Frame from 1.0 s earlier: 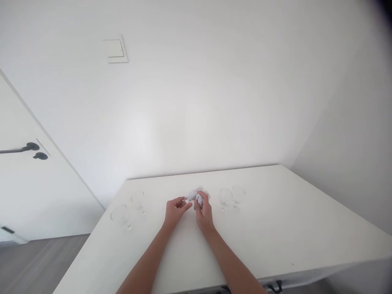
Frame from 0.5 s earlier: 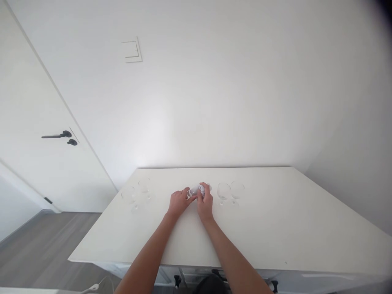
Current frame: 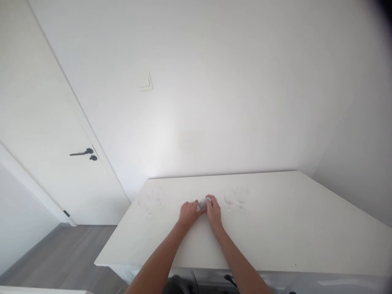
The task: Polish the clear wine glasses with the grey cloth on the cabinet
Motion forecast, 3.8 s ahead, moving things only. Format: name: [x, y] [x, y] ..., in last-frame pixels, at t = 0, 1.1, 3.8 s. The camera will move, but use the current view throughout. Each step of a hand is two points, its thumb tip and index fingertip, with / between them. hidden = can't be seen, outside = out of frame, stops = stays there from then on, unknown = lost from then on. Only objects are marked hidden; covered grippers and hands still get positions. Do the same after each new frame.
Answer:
grey cloth: [204, 203] outside outside
clear wine glass: [200, 205] [195, 293] outside
left hand: [203, 209]/[197, 204] outside unknown
right hand: [209, 198]/[206, 197] outside/[204, 256] outside

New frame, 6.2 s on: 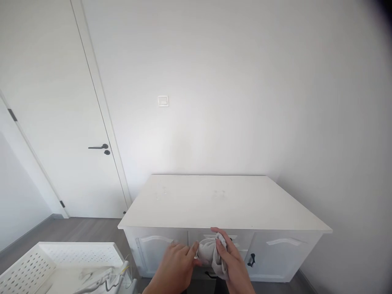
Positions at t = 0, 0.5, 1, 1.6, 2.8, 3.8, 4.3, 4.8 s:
grey cloth: [214, 252] [211, 238] [194, 240] [202, 245] [189, 274] [198, 274] [198, 272] [202, 272]
clear wine glass: [203, 252] [203, 244] [189, 245] [194, 240] [182, 243] [179, 258] [181, 250] [195, 275]
left hand: [195, 262]/[200, 250] [200, 250]/[199, 271] [195, 251]/[194, 271] [191, 249]/[195, 260] [193, 237]/[189, 233] [187, 270]/[185, 246] [189, 247]/[185, 238] [202, 273]/[200, 254]
right hand: [219, 240]/[213, 230] [227, 233]/[218, 218] [194, 259]/[184, 246] [207, 227]/[192, 226] [185, 255]/[183, 266] [194, 251]/[187, 262] [196, 255]/[191, 258] outside/[184, 287]

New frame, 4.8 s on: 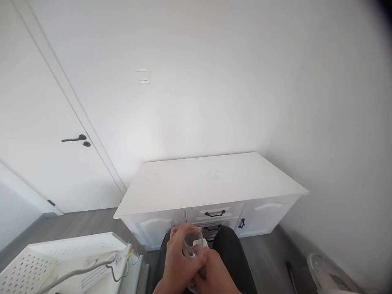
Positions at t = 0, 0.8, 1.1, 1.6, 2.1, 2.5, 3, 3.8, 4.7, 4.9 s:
grey cloth: [200, 247] [220, 185] [220, 181] [221, 180] [225, 187] stops
clear wine glass: [194, 252] [224, 178] [222, 175] stops
clear wine glass: [149, 181] [149, 181] [149, 181] [149, 181] [149, 181] [149, 181] [152, 179] [170, 184] stops
left hand: [200, 248]/[197, 232] [176, 263]/[177, 260] [174, 264]/[177, 260] [174, 263]/[177, 258] [166, 207]/[168, 210] [142, 183]/[147, 184] [148, 179]/[153, 178] [174, 184]/[173, 179] [176, 186]/[175, 180] [177, 187]/[176, 180]
right hand: [189, 268]/[184, 262] [220, 183]/[220, 184] [219, 180]/[219, 182] [220, 181]/[221, 181] [221, 189]/[222, 190] [221, 188]/[222, 190] [221, 188]/[222, 190] [219, 185]/[221, 188] stops

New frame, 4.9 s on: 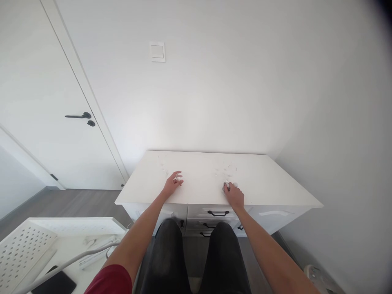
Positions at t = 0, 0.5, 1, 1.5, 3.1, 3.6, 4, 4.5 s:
grey cloth: [229, 186] [230, 185] [197, 174] [197, 176] [183, 198] [196, 204] [195, 201] [187, 183]
right hand: [226, 185]/[227, 190] [225, 185]/[226, 188] [193, 178]/[195, 176] [200, 173]/[198, 174] [181, 215]/[191, 219] [189, 232]/[190, 223] [186, 221]/[191, 226] [193, 180]/[192, 181]

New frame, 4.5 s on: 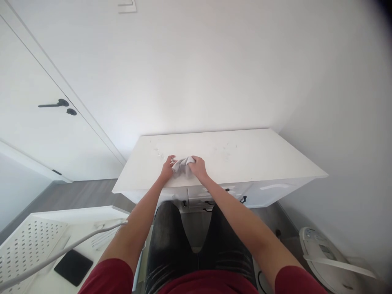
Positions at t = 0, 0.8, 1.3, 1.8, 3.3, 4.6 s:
grey cloth: [183, 167] [188, 163] [188, 168] [188, 167] [190, 167] [203, 203]
clear wine glass: [175, 165] [182, 165] [183, 168] [184, 167] [185, 167] [196, 203]
left hand: [179, 164]/[177, 158] [182, 164]/[180, 160] [185, 167]/[184, 165] [187, 170]/[185, 163] [187, 169]/[185, 164] [190, 206]/[190, 206]
right hand: [189, 162]/[188, 164] [188, 169]/[188, 158] [189, 166]/[186, 158] [190, 164]/[187, 158] [190, 166]/[187, 160] [209, 186]/[198, 184]

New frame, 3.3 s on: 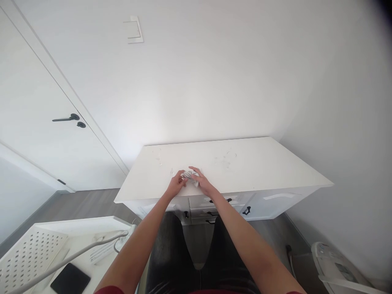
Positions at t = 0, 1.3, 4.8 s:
grey cloth: [190, 176] [204, 214] hidden
clear wine glass: [186, 176] [197, 213] hidden
left hand: [188, 179]/[186, 173] [191, 216]/[191, 216] unknown
right hand: [191, 175]/[188, 169] [209, 196]/[198, 194] unknown

